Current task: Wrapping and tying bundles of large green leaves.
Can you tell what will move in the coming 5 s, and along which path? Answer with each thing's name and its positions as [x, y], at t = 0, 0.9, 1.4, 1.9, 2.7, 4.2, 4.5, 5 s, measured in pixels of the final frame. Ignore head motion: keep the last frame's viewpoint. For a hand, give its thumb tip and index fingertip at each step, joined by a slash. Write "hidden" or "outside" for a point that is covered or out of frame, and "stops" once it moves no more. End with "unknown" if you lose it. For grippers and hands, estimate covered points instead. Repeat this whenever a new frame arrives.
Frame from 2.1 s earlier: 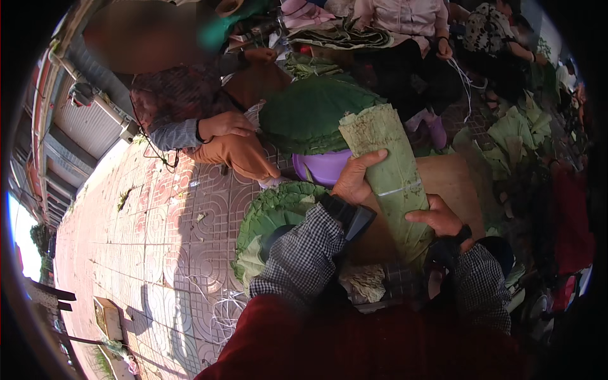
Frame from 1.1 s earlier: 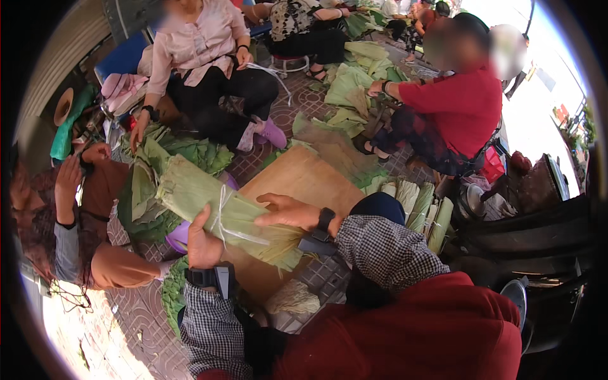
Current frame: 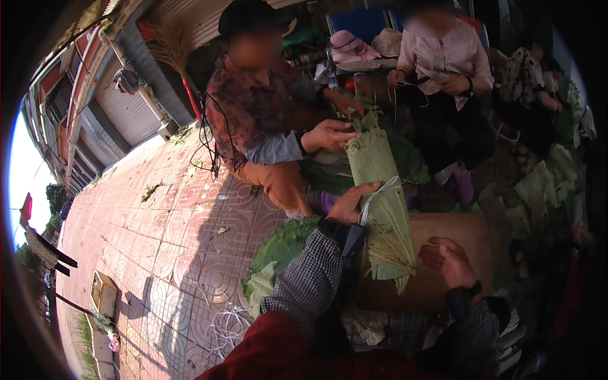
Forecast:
green leaf bundle tied with white string: [383, 202] [408, 227] [411, 220] [441, 253] [438, 265] [420, 251] [418, 253] [431, 240]
left hand: [375, 182]/[386, 186] [404, 195]/[413, 198] [413, 218]/[420, 214] [438, 270]/[445, 253] [434, 276]/[440, 267] [412, 201]/[423, 206] [404, 193]/[415, 194] [432, 227]/[439, 229]
right hand: [445, 245]/[431, 241] [419, 259]/[409, 249] [428, 252]/[422, 238] [456, 238]/[453, 223] [465, 238]/[462, 218] [424, 269]/[421, 254] [423, 271]/[418, 258] [436, 252]/[432, 248]

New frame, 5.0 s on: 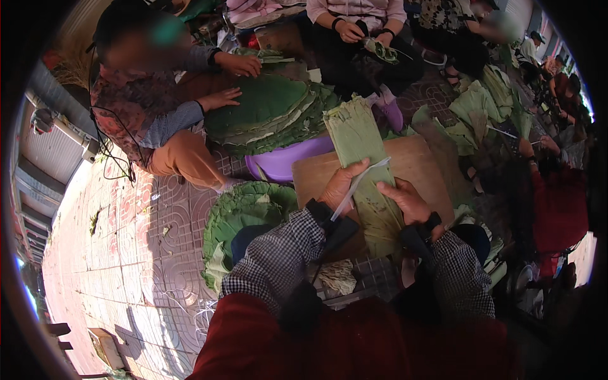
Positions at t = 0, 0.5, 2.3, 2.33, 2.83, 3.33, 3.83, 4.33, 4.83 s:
green leaf bundle tied with white string: [368, 174] [356, 173] [373, 209] [374, 211] [368, 206] [370, 208] [368, 210] [371, 210] [368, 202]
left hand: [364, 161]/[373, 161] [341, 151]/[354, 153] [372, 224]/[367, 194] [373, 224]/[366, 194] [353, 215]/[344, 187] [357, 221]/[347, 191] [355, 235]/[351, 198] [344, 226]/[349, 201] [360, 218]/[358, 187]
right hand: [377, 186]/[372, 182] [377, 206]/[376, 175] [375, 214]/[382, 190] [376, 215]/[383, 191] [387, 204]/[399, 185] [384, 207]/[396, 185] [371, 219]/[380, 193] [397, 224]/[394, 201] [373, 213]/[380, 188]

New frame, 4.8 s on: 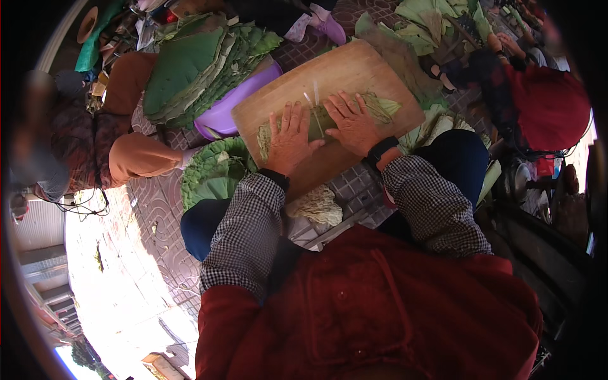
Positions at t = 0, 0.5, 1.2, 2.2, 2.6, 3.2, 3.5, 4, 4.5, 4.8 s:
green leaf bundle tied with white string: [321, 122] [323, 125] [320, 123] [326, 136] [322, 131] [324, 130] [319, 133] [325, 134] [323, 135] [325, 114]
left hand: [318, 141]/[304, 110] [327, 155]/[310, 114] [312, 152]/[282, 113] [324, 159]/[307, 121] unknown
right hand: [330, 131]/[329, 103] [321, 148]/[319, 116] [343, 122]/[355, 95] unknown

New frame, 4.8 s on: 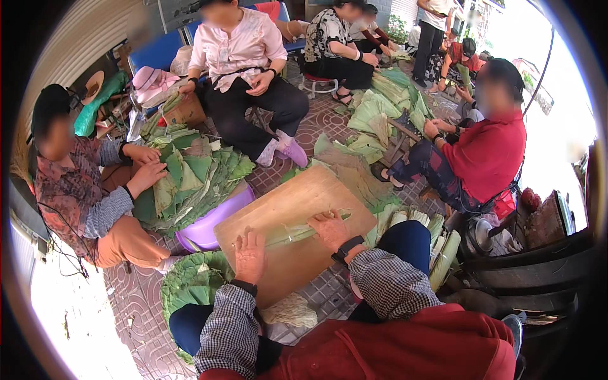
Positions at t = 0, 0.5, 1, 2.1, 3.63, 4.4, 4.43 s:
left hand: [266, 258]/[262, 241] [294, 266]/[275, 239] [291, 268]/[272, 241] [283, 260]/[264, 239] [284, 270]/[260, 242] [300, 266]/[279, 237] [300, 267]/[279, 237]
right hand: [313, 237]/[312, 223] [289, 252]/[291, 231] [292, 252]/[294, 229] [293, 249]/[298, 226] [313, 240]/[319, 217] [291, 257]/[290, 233] [292, 258]/[290, 234]

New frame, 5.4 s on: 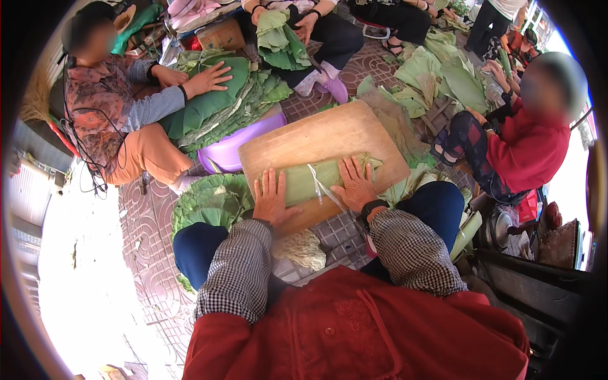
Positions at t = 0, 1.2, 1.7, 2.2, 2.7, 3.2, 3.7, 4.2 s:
left hand: [300, 210]/[280, 172] [324, 197]/[312, 163] [325, 197]/[307, 161] [307, 199]/[284, 163] [313, 203]/[294, 166] [321, 203]/[307, 166] [299, 202]/[278, 169] [300, 199]/[279, 167]
right hand: [335, 185]/[345, 158] [317, 188]/[318, 161] [316, 185]/[318, 159] [333, 174]/[344, 151] [335, 182]/[346, 157] [314, 192]/[317, 166] [323, 179]/[333, 156] [324, 179]/[335, 155]

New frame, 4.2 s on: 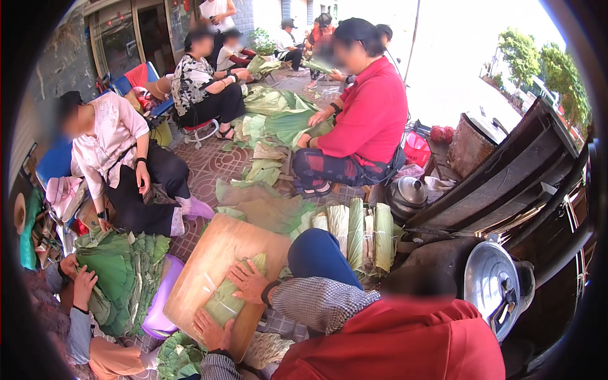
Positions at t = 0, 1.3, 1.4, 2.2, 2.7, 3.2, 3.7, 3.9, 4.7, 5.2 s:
green leaf bundle tied with white string: [231, 295] [228, 298] [228, 298] [228, 302] [232, 293] [233, 294] [232, 307] stops
left hand: [233, 321]/[200, 310] [242, 322]/[212, 307] [242, 322]/[212, 307] [243, 323]/[209, 312] [257, 319]/[221, 310] [258, 320]/[220, 311] [232, 325]/[209, 305] [238, 314]/[212, 300] [228, 310]/[202, 305] [225, 310]/[201, 305]
right hand: [236, 296]/[229, 273] [233, 323]/[215, 304] [233, 323]/[215, 303] [234, 300]/[227, 277] [233, 313]/[221, 296] [235, 310]/[223, 294] [234, 298]/[226, 278] [238, 305]/[229, 289] stops

